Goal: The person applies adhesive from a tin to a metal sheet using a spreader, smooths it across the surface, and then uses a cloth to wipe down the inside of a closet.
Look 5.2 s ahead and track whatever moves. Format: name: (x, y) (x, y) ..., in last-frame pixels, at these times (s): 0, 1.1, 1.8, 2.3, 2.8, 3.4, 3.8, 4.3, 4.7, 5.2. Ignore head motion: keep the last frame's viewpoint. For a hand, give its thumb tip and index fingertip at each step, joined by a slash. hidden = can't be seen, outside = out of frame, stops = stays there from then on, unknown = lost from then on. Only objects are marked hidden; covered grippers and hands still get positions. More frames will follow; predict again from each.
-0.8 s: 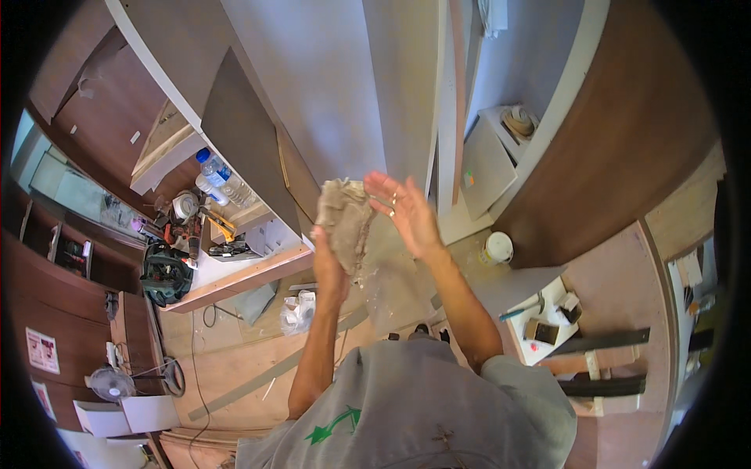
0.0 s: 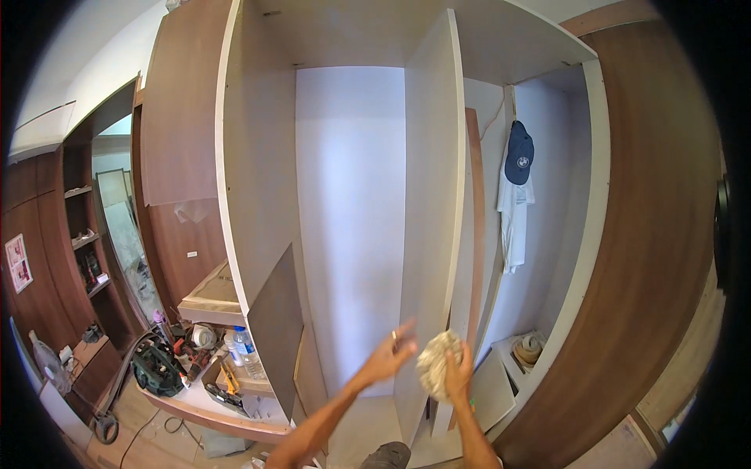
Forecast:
crumpled off-white cloth: (437, 363) (437, 312) (437, 401) outside outside outside (242, 439) (230, 418) (222, 413) (231, 310)
left hand: (415, 346)/(412, 322) (370, 19)/(344, 19) (460, 407)/(466, 409) outside outside outside (232, 423)/(242, 428) (228, 415)/(236, 413) (213, 400)/(221, 403) (229, 305)/(234, 309)
right hand: (448, 353)/(457, 340) (454, 298)/(452, 291) (473, 388)/(469, 381) outside outside outside (269, 434)/(266, 428) (231, 423)/(236, 419) (245, 440)/(246, 441) outside

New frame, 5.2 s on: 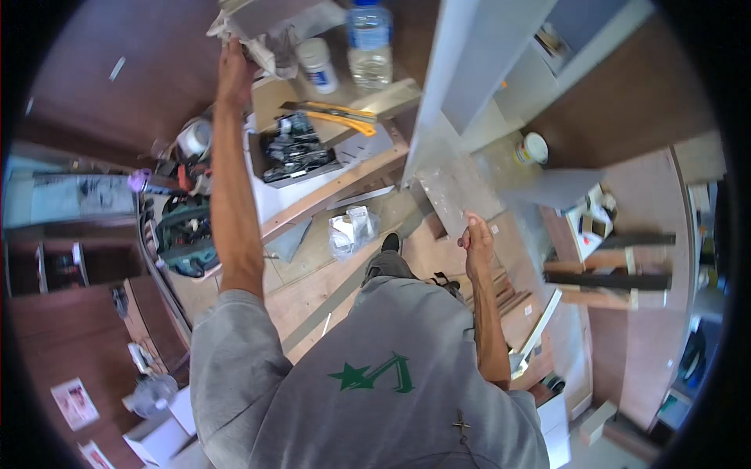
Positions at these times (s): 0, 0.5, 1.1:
left hand: (241, 41)/(252, 40) (481, 254)/(486, 242) (486, 351)/(508, 338)
right hand: (469, 220)/(462, 215) (503, 353)/(512, 349) (503, 377)/(499, 378)

